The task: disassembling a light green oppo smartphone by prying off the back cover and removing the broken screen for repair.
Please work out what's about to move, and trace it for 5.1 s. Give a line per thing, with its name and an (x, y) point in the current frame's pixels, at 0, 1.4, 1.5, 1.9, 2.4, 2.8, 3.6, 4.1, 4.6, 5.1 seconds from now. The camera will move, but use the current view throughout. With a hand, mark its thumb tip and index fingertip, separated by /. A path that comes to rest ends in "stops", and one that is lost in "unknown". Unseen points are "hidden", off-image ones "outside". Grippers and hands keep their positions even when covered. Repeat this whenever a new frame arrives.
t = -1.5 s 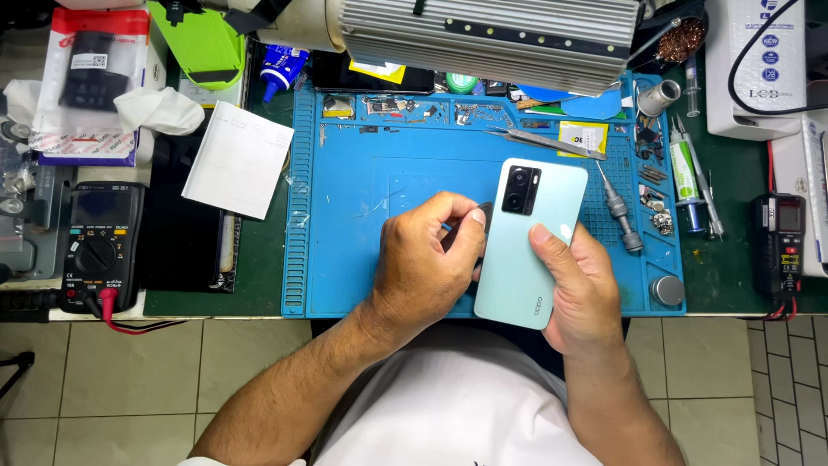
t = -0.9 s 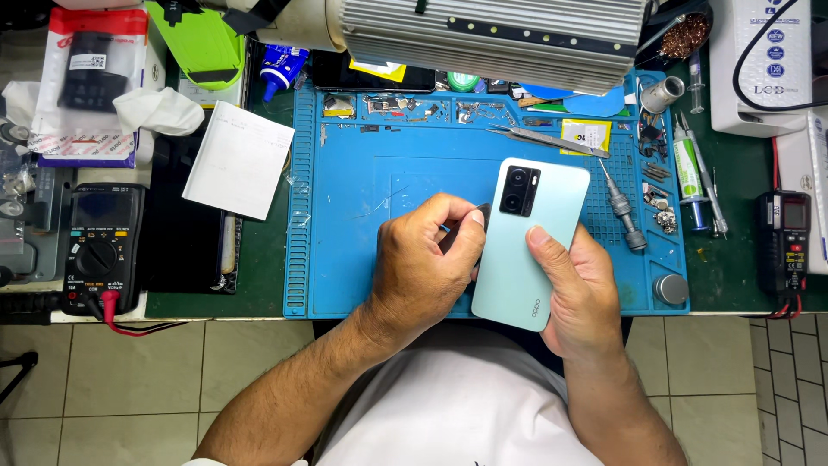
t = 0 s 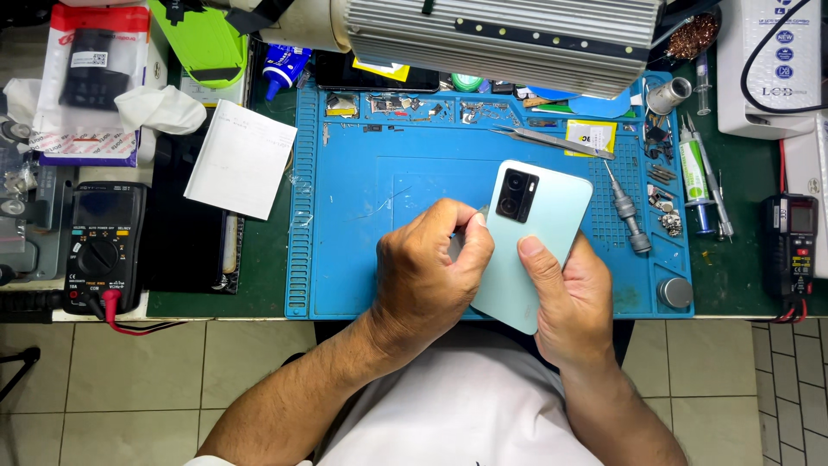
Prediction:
light green Oppo smartphone: (532, 246) (531, 248) (532, 249) (530, 255) (528, 251) (523, 256) (517, 266) (512, 259) (510, 256) (515, 273)
thin metal pry tool with black handle: (459, 241) (456, 238) (454, 243) (456, 264) (445, 246) (443, 252) hidden hidden (444, 263) (438, 271)
left hand: (468, 217)/(472, 237) (475, 222)/(484, 244) (470, 222)/(475, 244) (466, 233)/(467, 258) (471, 242)/(477, 265) (468, 248)/(476, 271) (464, 265)/(469, 285) (464, 255)/(467, 273) (461, 242)/(465, 262) (459, 267)/(463, 290)
right hand: (525, 231)/(520, 234) (553, 219)/(513, 226) (558, 221)/(521, 230) (544, 236)/(522, 252) (546, 222)/(511, 238) (537, 228)/(504, 239) (523, 239)/(491, 251) (522, 232)/(491, 244) (522, 228)/(490, 236) (525, 243)/(492, 257)

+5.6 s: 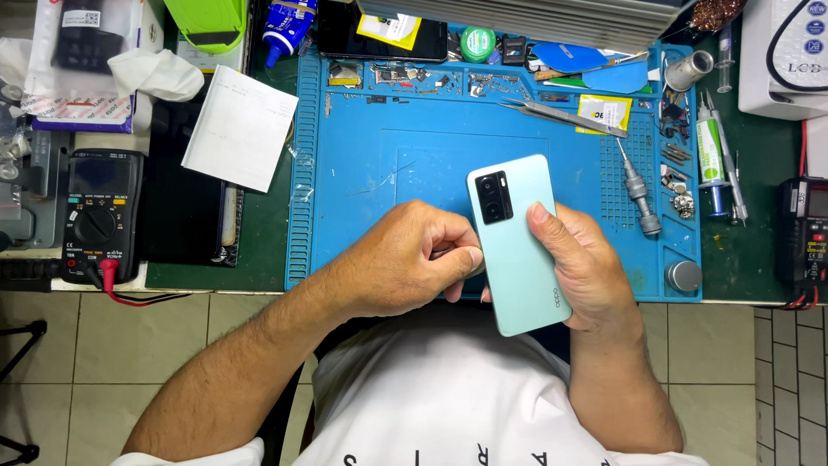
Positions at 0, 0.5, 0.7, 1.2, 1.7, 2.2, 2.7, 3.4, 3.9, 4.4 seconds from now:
light green Oppo smartphone: (520, 245) (521, 246) (522, 245) (551, 240) (552, 234) (554, 235) (557, 233) (566, 238) (564, 236) (558, 231)
thin metal pry tool with black handle: hidden hidden hidden (452, 248) (462, 243) (470, 244) (470, 238) (466, 246) (463, 241) hidden
blue plastic pry pick: (615, 78) (615, 78) (615, 78) (615, 78) (615, 78) hidden hidden (409, 182) (408, 175) (490, 223)
left hand: (474, 254)/(469, 282) (473, 263)/(473, 287) (474, 254)/(468, 280) (530, 116)/(516, 121) (573, 47)/(591, 43) (623, 69)/(610, 75) (669, 36)/(694, 38) (405, 211)/(415, 155) (406, 172)/(405, 165) (485, 217)/(480, 228)
right hand: (534, 215)/(502, 231) (532, 212)/(507, 233) (534, 210)/(507, 231) (565, 203)/(529, 211) (578, 199)/(528, 199) (579, 202)/(529, 199) (583, 197)/(540, 206) (593, 204)/(544, 197) (581, 204)/(544, 203) (579, 206)/(542, 195)

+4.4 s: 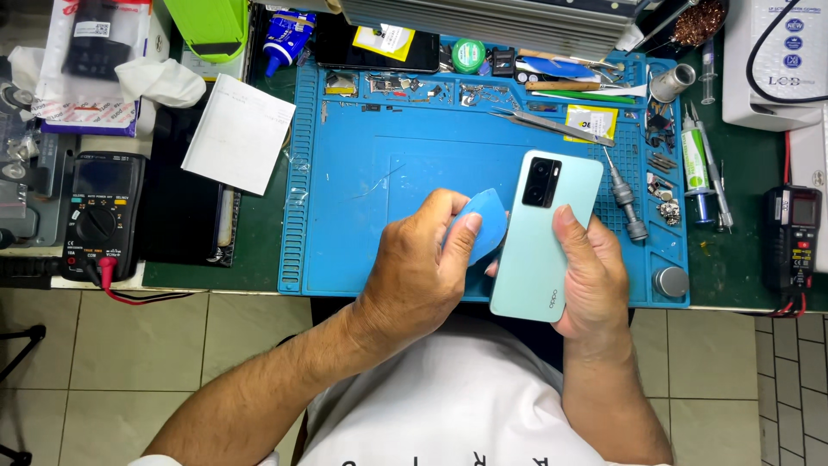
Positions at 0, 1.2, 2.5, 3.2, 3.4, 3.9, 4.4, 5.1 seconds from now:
light green Oppo smartphone: (545, 236) (536, 234) (550, 225) (575, 239) (579, 241) (582, 234) (586, 231) (571, 232)
thin metal pry tool with black handle: hidden hidden (445, 240) (572, 80) (583, 81) stops
blue plastic pry pick: (476, 225) (471, 232) (486, 227) (508, 230) (514, 231) (515, 222) (517, 223) (501, 225)
translucent dropper bottle: hidden hidden hidden hidden outside outside outside (481, 198)
left hand: (471, 220)/(467, 231) (473, 221)/(462, 242) (445, 196)/(446, 264) (544, 71)/(528, 84) (523, 59)/(514, 58) outside (506, 8)/outside (477, 181)/(486, 174)
right hand: (563, 210)/(530, 201) (548, 203)/(520, 203) (565, 193)/(539, 196) (599, 211)/(569, 201) (602, 211)/(569, 201) (601, 208)/(572, 197) (593, 206)/(575, 196) (579, 209)/(559, 192)

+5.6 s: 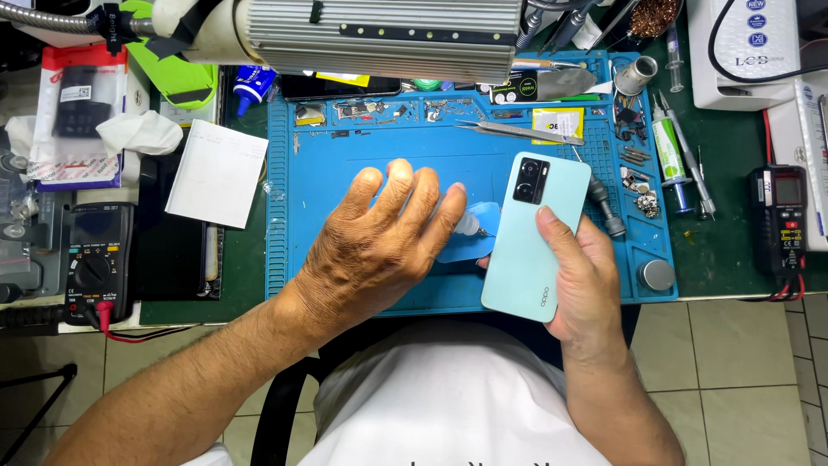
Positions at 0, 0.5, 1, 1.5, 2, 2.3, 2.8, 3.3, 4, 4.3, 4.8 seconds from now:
light green Oppo smartphone: (536, 237) (541, 235) (554, 233) (521, 235) stops
blue plastic pry pick: (468, 234) (472, 228) (490, 218) (453, 239) stops
translucent dropper bottle: (446, 217) (383, 202) (380, 234) stops
small orange and silver spool: hidden hidden hidden hidden outside (411, 7) (449, 45) (492, 88) (486, 121) (494, 125) (474, 128)
left hand: (440, 200)/(451, 189) (406, 221)/(389, 180) (394, 266)/(377, 211) (363, 9)/(352, 23) outside (457, 44)/(473, 38) (466, 83)/(491, 89) (480, 95)/(488, 103) (459, 78)/(466, 72) (478, 112)/(487, 121) (472, 86)/(474, 96)
right hand: (543, 213)/(527, 196) (552, 211)/(535, 196) (565, 208)/(554, 195) (515, 208)/(539, 177) (534, 171)/(557, 144) (499, 60)/(477, 35) (503, 62)/(495, 44) (499, 80)/(512, 57) (497, 112)/(497, 90) (500, 105)/(506, 81) (482, 124)/(486, 100)

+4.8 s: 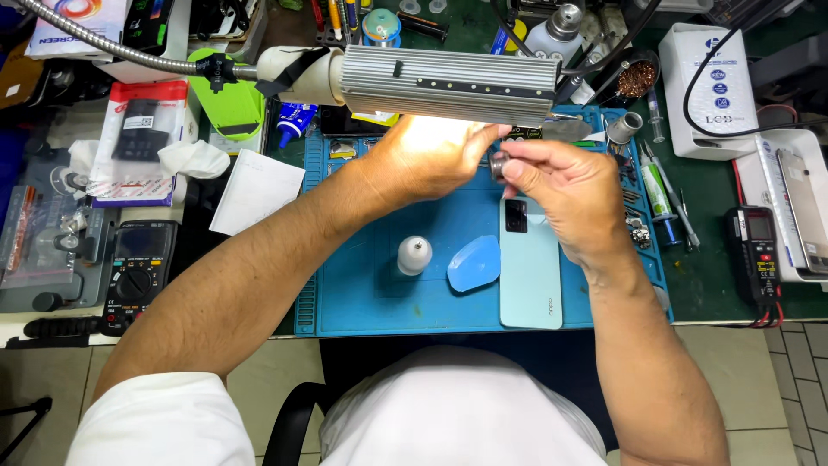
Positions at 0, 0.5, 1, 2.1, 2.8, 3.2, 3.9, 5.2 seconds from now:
light green Oppo smartphone: (530, 263) (530, 263) (530, 263) (530, 263) (530, 260) (535, 254) (518, 256) (524, 237)
blue plastic pry pick: (474, 263) (474, 263) (474, 263) (474, 263) (469, 264) (473, 270) (464, 269) (476, 342)
translucent dropper bottle: (414, 255) (414, 255) (414, 255) (414, 255) (428, 162) stops
small orange and silver spool: (501, 164) (495, 145) (458, 181) hidden hidden hidden hidden hidden
left hand: (501, 131)/(499, 139) (473, 151)/(477, 173) (450, 196)/(467, 165) (370, 207)/(393, 172) (435, 183)/(419, 172) (470, 244)/(460, 222) (472, 262)/(464, 279) (482, 330)/(470, 349)
right hand: (509, 162)/(511, 143) (497, 153)/(514, 134) (460, 191)/(475, 171) (503, 282)/(565, 222) (514, 266)/(541, 244) (532, 255)/(537, 223) (511, 245)/(511, 218) (518, 224)/(516, 206)

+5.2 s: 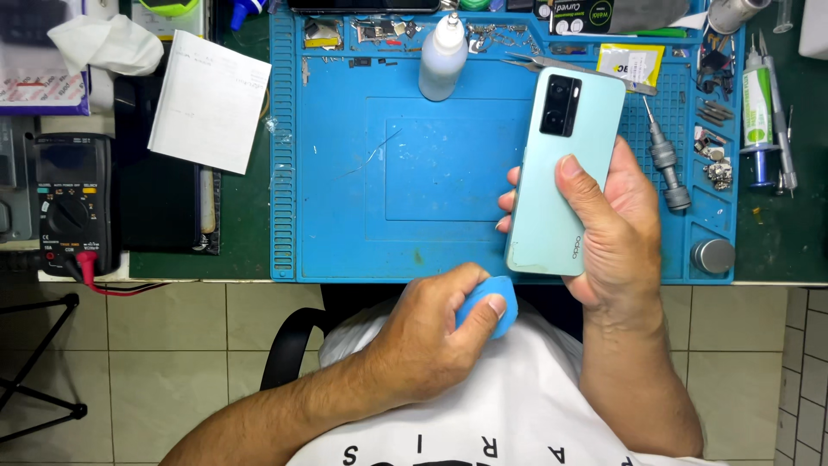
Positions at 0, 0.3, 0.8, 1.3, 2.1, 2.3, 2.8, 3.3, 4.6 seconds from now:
light green Oppo smartphone: (564, 172) (570, 174) (562, 193) (558, 197) (568, 187) (565, 180) (574, 169) (569, 188) (587, 208)
blue plastic pry pick: (488, 308) (461, 269) (473, 225) (477, 222) (471, 223) (453, 209) (436, 213) (436, 213) (486, 232)
left hand: (496, 293)/(479, 313) (469, 262)/(471, 282) (483, 215)/(495, 232) (484, 208)/(505, 212) (473, 222)/(475, 212) (465, 216)/(463, 185) (515, 254)/(514, 234) (526, 258)/(532, 228) (501, 199)/(517, 186)
right hand: (563, 159)/(561, 128) (568, 163)/(569, 132) (574, 178)/(562, 143) (578, 178)/(560, 147) (594, 169)/(571, 143) (595, 158)/(564, 137) (615, 149)/(574, 128) (624, 149)/(558, 159) (614, 175)/(582, 178)

